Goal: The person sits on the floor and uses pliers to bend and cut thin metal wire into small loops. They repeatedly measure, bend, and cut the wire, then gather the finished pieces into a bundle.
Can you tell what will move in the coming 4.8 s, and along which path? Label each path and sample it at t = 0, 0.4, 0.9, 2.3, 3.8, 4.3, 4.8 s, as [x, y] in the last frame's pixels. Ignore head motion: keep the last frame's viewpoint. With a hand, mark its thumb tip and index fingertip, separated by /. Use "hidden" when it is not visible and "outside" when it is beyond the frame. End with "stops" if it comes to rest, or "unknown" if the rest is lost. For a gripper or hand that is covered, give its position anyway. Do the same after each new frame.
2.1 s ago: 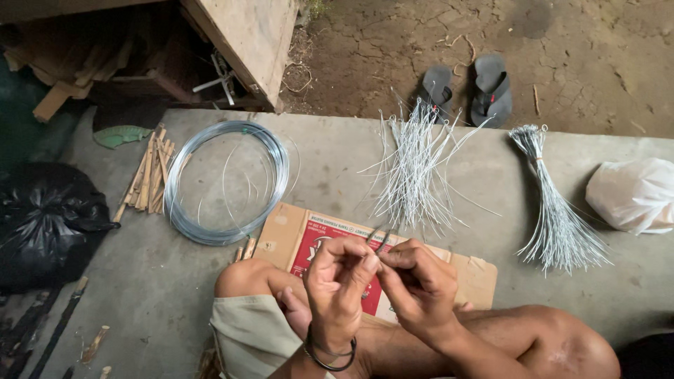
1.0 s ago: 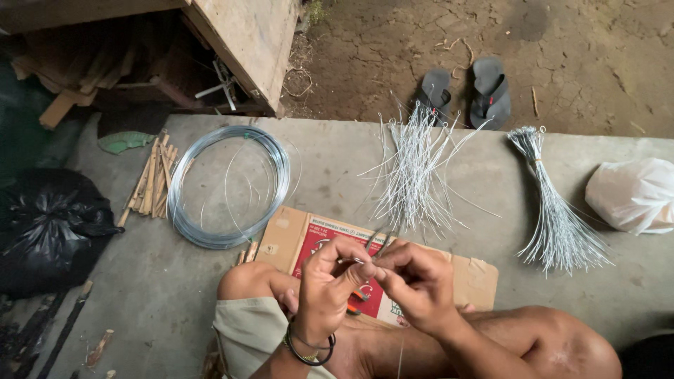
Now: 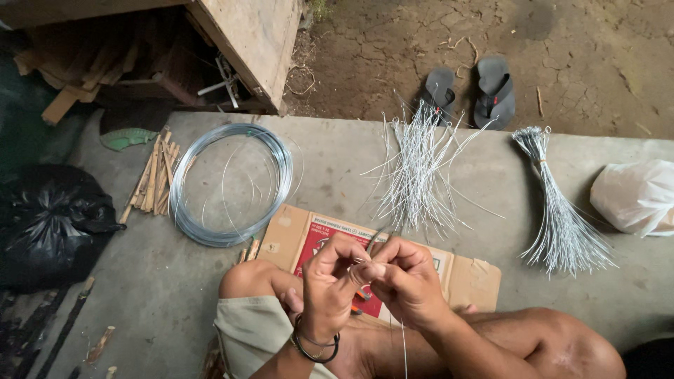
thin silver wire piece: [401, 316] [364, 262] [409, 319] [407, 325] [330, 202] [343, 215] [343, 215]
grey metal pliers: [377, 240] [377, 240] [377, 240] [377, 240] [377, 240] [358, 251] [342, 255]
left hand: [373, 265]/[363, 262] [361, 249]/[363, 257] [372, 276]/[364, 264] [366, 271]/[359, 265] [303, 239]/[305, 242] [312, 253]/[315, 256] [313, 253]/[316, 256]
right hand: [377, 268]/[380, 271] [363, 273]/[370, 267] [384, 274]/[386, 273] [373, 269]/[380, 271] [339, 290]/[336, 268] [371, 257]/[361, 245] [357, 265]/[355, 260]

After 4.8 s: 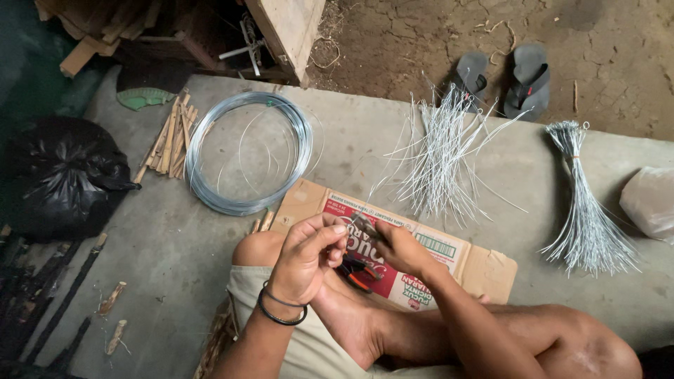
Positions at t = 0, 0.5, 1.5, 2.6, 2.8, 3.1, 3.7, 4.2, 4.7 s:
thin silver wire piece: [372, 192] [386, 204] [401, 228] [381, 199] [382, 194] [388, 180] [396, 165] [395, 161] [379, 156]
grey metal pliers: [371, 232] [380, 225] [377, 251] [377, 243] [376, 240] [378, 239] [381, 249] [381, 250] [368, 249]
left hand: [338, 228]/[341, 231] [351, 236]/[354, 239] [361, 254]/[361, 256] [362, 244]/[358, 247] [360, 241]/[356, 245] [363, 244]/[359, 246] [371, 255]/[364, 257] [373, 255]/[364, 256] [356, 243]/[346, 242]
right hand: [375, 244]/[374, 239] [375, 235]/[371, 224] [378, 249]/[372, 226] [380, 254]/[375, 235] [375, 251]/[373, 234] [373, 253]/[368, 230] [383, 255]/[372, 228] [379, 257]/[376, 243] [365, 266]/[359, 251]

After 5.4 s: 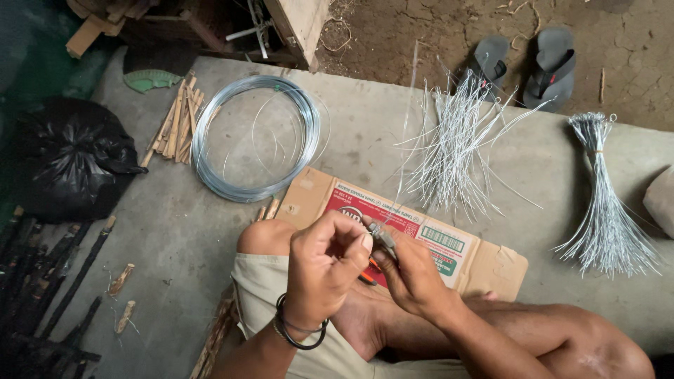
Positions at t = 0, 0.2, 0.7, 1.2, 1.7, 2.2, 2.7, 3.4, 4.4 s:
thin silver wire piece: [404, 153] [398, 147] [407, 148] [430, 137] [458, 192] [447, 205] [456, 198] [404, 204] [423, 170]
left hand: [368, 238]/[361, 240] [369, 235]/[360, 238] [375, 238]/[366, 235] [366, 241]/[370, 248] [371, 237]/[372, 245] [366, 238]/[367, 246] [367, 238]/[368, 244] [366, 227]/[367, 234] [365, 223]/[356, 243]
right hand: [374, 251]/[369, 220] [379, 248]/[376, 219] [391, 248]/[385, 231] [397, 239]/[386, 225] [381, 241]/[370, 217] [384, 243]/[376, 220] [391, 240]/[386, 228] [371, 245]/[371, 243] [379, 239]/[379, 228]

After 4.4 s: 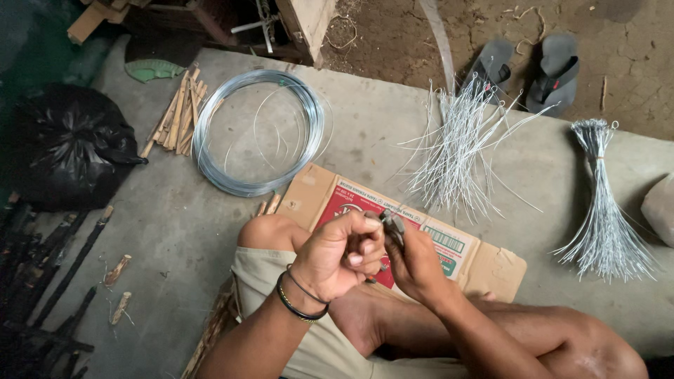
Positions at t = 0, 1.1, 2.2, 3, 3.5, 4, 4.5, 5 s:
thin silver wire piece: [432, 168] [382, 221] [379, 187] [343, 211] [410, 312] [307, 206] [255, 226] [354, 260]
grey metal pliers: [394, 230] [394, 230] [376, 223] [359, 229] stops
left hand: [371, 220]/[362, 239] [372, 227]/[369, 236] [362, 208]/[356, 217] [333, 219]/[335, 210] [367, 230]/[370, 229] [238, 176]/[236, 177] [130, 209]/[126, 210] [321, 253]/[327, 252]
right hand: [383, 237]/[384, 226] [389, 236]/[390, 227] [374, 240]/[379, 231] [545, 178]/[516, 164] [374, 245]/[372, 254] [376, 240]/[369, 231] [369, 240]/[366, 232] [362, 291]/[366, 250]

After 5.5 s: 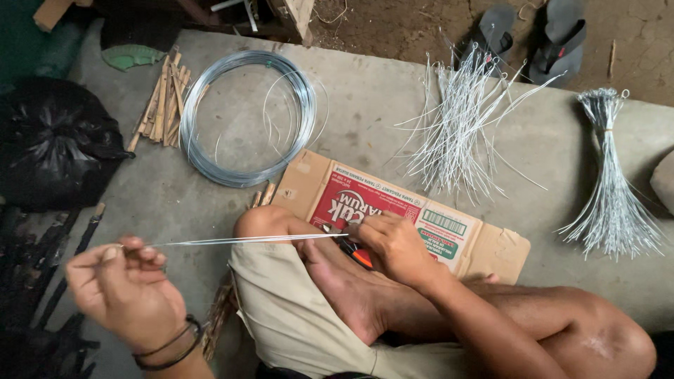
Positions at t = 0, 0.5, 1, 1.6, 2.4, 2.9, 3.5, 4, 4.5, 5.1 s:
thin silver wire piece: [253, 239] [313, 247] [338, 213] [346, 207] [334, 194] [334, 197] [335, 199] [337, 211] [338, 161] [575, 60]
orange and black wire cutters: [357, 252] [357, 252] [357, 252] [348, 233] [354, 219] [352, 218] [356, 219] [352, 227] stops
left hand: [113, 253]/[114, 253] [247, 252]/[245, 223] [325, 219]/[332, 221] [331, 215]/[339, 212] [319, 201]/[330, 196] [323, 201]/[330, 196] [324, 207]/[331, 199] [328, 207]/[335, 201] [382, 233]/[388, 227] [404, 121]/[404, 110]
right hand: [361, 244]/[351, 232] [351, 245]/[346, 234] [363, 215]/[369, 197] [360, 254]/[348, 221] [358, 242]/[349, 219] [359, 243]/[348, 211] [363, 243]/[357, 229] [353, 244]/[354, 228] [402, 184]/[392, 179] [548, 106]/[542, 103]

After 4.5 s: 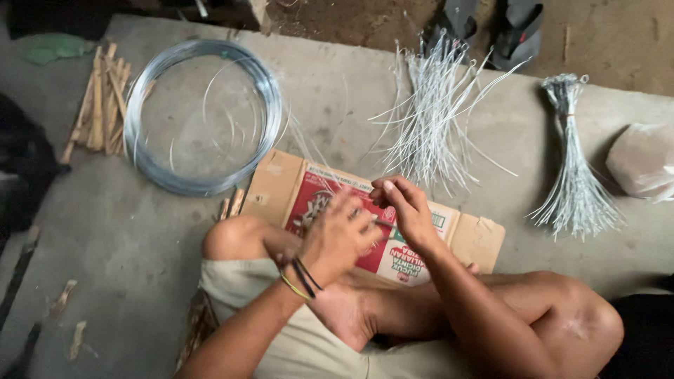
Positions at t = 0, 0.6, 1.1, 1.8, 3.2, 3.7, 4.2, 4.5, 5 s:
thin silver wire piece: [316, 168] [537, 55] outside hidden hidden hidden hidden hidden hidden
loose bunch of looped wires: [434, 114] [434, 114] [429, 110] [434, 113] [421, 96] [441, 127] [442, 165] [408, 77] [496, 153]
left hand: [367, 239]/[373, 232] [380, 122]/[379, 111] [435, 109]/[402, 60] [441, 136]/[423, 79] [437, 95]/[429, 100] [447, 148]/[438, 123] [445, 181]/[447, 164] [448, 81]/[432, 91] [468, 166]/[466, 151]
right hand: [382, 186]/[372, 181] [515, 101]/[508, 97] [479, 23]/[492, 25] [436, 12]/[454, 16] [415, 142]/[425, 107] outside [513, 161]/[517, 113] [652, 180]/[601, 159] [489, 134]/[461, 124]

